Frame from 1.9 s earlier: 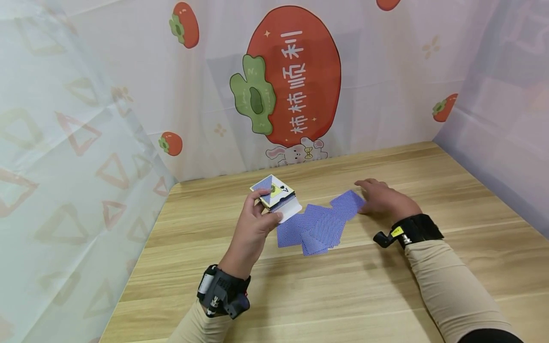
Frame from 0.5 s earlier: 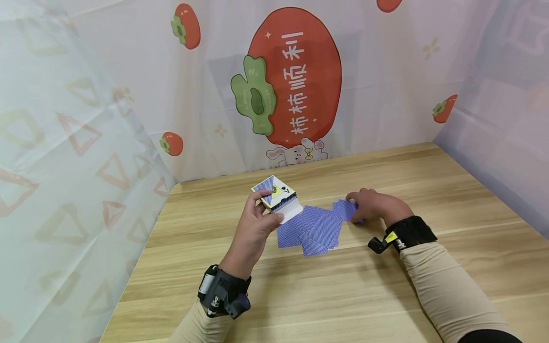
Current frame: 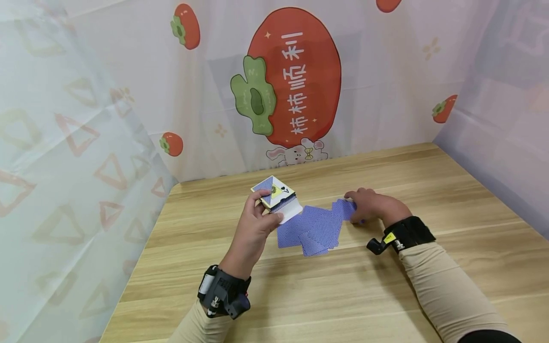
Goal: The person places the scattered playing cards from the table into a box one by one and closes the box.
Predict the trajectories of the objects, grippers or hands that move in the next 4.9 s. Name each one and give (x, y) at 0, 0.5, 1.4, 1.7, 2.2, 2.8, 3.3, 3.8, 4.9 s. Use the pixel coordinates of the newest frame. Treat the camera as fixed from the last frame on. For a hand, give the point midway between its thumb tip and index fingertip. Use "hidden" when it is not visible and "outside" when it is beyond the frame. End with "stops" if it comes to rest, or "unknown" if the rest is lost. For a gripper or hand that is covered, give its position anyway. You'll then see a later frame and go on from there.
blue-backed playing card: (326, 228) (326, 228) (326, 228) (326, 228) (326, 228) (326, 228) (323, 230) (320, 228) (313, 224)
right hand: (346, 210) (348, 211) (337, 211) (335, 215) (331, 217) (335, 224) (327, 227) (319, 230) (309, 228)

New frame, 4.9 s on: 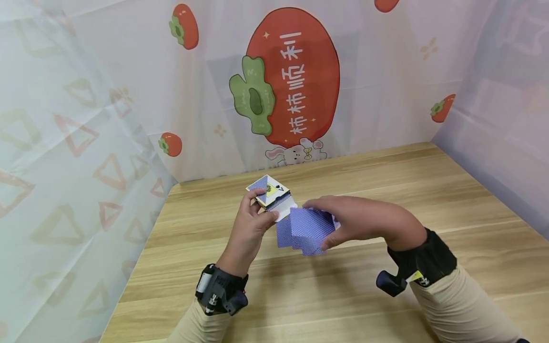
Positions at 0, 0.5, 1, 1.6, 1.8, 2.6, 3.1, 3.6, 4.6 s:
blue-backed playing card: (311, 224) (303, 209) (295, 209) (292, 210) (293, 210) (289, 212) (288, 206) hidden hidden
left hand: (266, 203) (268, 204) (270, 203) (269, 203) (270, 203) (271, 203) (276, 208) (269, 205) (265, 205)
right hand: (308, 228) (297, 214) (292, 216) (289, 215) (289, 214) (285, 221) (298, 207) (317, 190) (340, 200)

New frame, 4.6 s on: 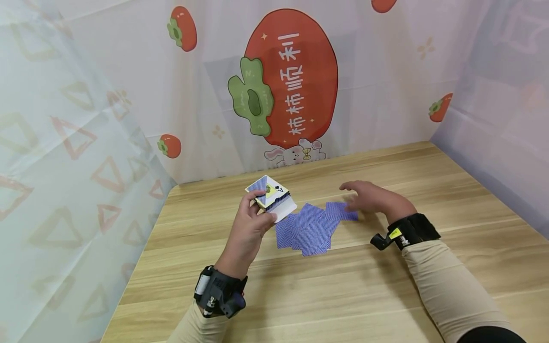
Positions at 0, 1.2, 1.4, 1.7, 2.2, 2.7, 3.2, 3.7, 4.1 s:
blue-backed playing card: (341, 211) (339, 211) (339, 213) (340, 216) (330, 218) (314, 222) (308, 226) (305, 234) (307, 231)
right hand: (339, 200) (334, 215) (337, 217) (340, 219) (332, 219) (313, 222) (307, 227) (304, 236) (307, 234)

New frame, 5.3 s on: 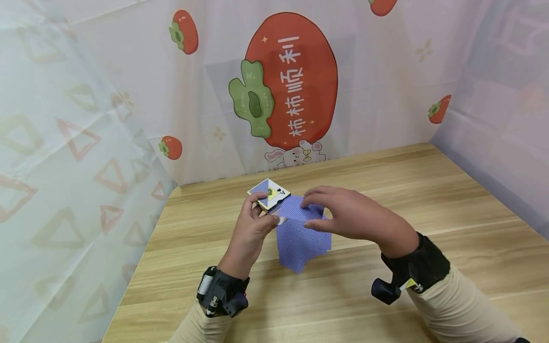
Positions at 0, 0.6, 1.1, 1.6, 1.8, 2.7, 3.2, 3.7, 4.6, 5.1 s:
blue-backed playing card: (302, 210) (293, 211) (287, 212) hidden hidden hidden hidden hidden hidden hidden
blue-backed playing card: hidden hidden hidden hidden (315, 221) (315, 221) (314, 221) (314, 231) (313, 235) (310, 237)
right hand: (300, 219) (290, 223) (292, 218) (300, 208) (305, 206) (311, 211) (301, 224) (312, 240) stops

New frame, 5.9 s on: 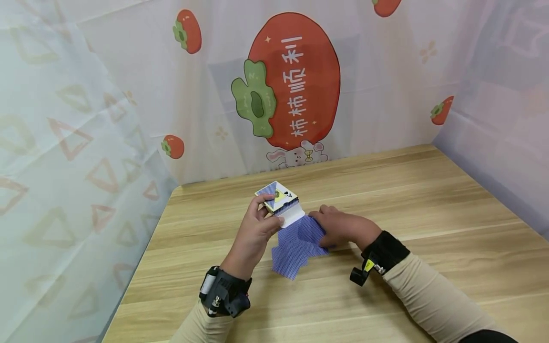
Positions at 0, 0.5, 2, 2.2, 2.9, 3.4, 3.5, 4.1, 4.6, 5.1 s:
blue-backed playing card: (311, 230) (313, 220) (313, 236) (313, 236) (310, 226) (314, 220) (315, 219) (318, 209) (307, 211) (296, 212)
right hand: (311, 230) (312, 218) (308, 242) (311, 241) (310, 227) (308, 224) (309, 223) (309, 212) (297, 216) (293, 219)

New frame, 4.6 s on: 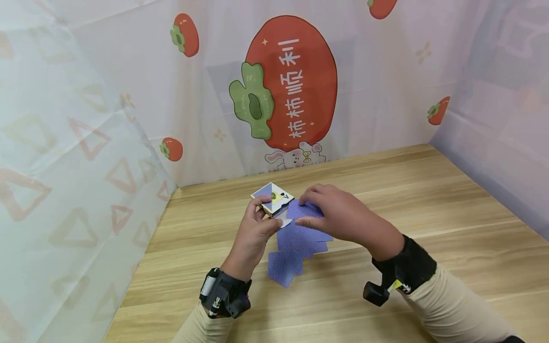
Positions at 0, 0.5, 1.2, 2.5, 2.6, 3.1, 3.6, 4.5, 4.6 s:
blue-backed playing card: (305, 212) (294, 213) (291, 214) hidden hidden hidden hidden hidden hidden
right hand: (295, 217) (290, 220) (286, 218) (308, 200) (308, 199) (314, 211) (312, 228) (310, 235) (310, 234)

